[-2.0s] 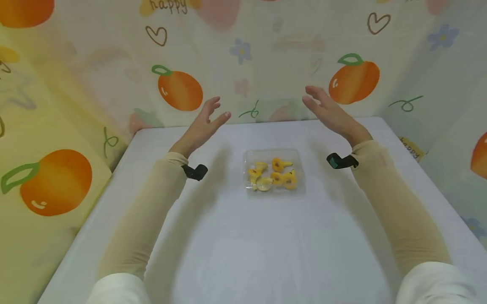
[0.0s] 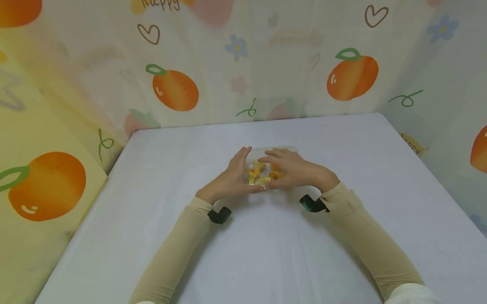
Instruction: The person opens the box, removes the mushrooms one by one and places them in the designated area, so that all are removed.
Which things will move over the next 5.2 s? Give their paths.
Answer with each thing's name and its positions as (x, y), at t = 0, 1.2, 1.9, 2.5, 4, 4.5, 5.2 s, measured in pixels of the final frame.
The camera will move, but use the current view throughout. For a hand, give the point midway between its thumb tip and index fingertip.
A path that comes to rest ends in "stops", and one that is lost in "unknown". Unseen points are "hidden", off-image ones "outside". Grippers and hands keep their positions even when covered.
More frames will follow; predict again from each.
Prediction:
left hand: (254, 167) (249, 166) (250, 165) (249, 164) (249, 162) stops

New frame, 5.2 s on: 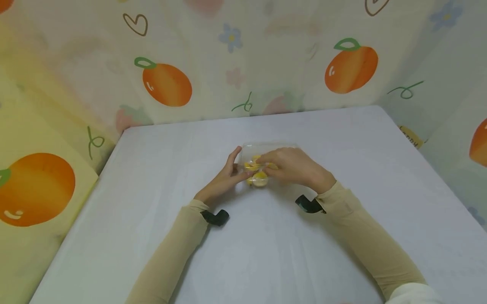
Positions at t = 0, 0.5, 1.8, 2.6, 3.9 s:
left hand: (242, 159) (240, 161) (247, 168) (247, 168) (243, 161)
right hand: (257, 166) (256, 167) (278, 137) (294, 122) (289, 128)

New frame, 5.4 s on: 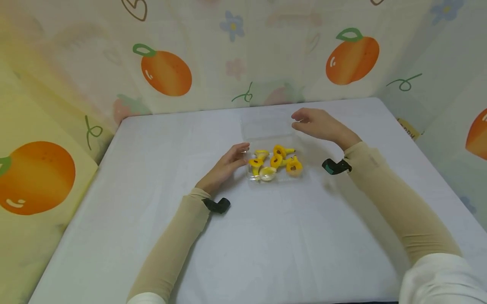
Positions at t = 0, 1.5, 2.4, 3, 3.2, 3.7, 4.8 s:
small yellow mushroom: (279, 161) (279, 161) (274, 163) (273, 161) (272, 158) (272, 153) (276, 133)
right hand: (287, 123) (266, 159) (267, 165) (266, 163) (265, 160) (264, 156) (268, 137)

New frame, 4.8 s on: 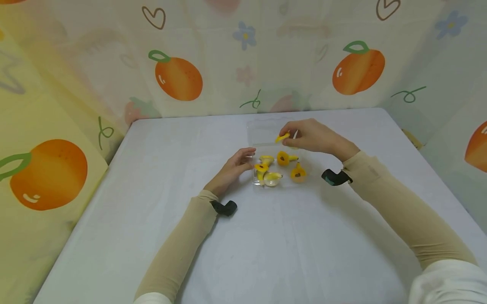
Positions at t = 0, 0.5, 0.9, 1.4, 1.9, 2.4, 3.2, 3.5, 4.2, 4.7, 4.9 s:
small yellow mushroom: (285, 139) (289, 132) (296, 126) (309, 119) (319, 116) (323, 117) (328, 124) (328, 127) (329, 131) stops
right hand: (277, 142) (282, 135) (288, 129) (299, 119) (309, 115) (313, 115) (317, 123) (319, 126) (319, 130) stops

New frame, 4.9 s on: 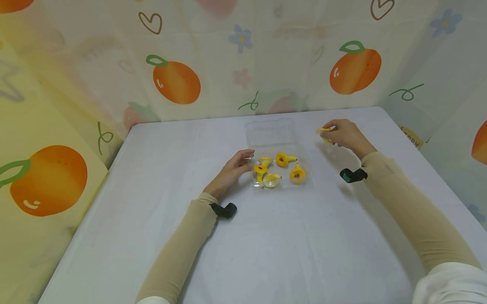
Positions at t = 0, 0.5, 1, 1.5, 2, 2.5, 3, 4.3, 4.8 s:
small yellow mushroom: (326, 134) (324, 136) (323, 139) (323, 141) (323, 144) (323, 145) (322, 146) stops
right hand: (317, 132) (315, 135) (317, 138) (317, 140) (316, 142) (316, 143) (317, 143) (317, 132) (309, 126)

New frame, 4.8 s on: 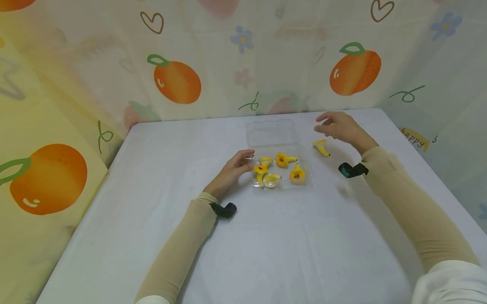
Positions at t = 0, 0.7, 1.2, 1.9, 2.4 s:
right hand: (309, 126) (300, 121) (293, 123) (282, 130) (276, 136)

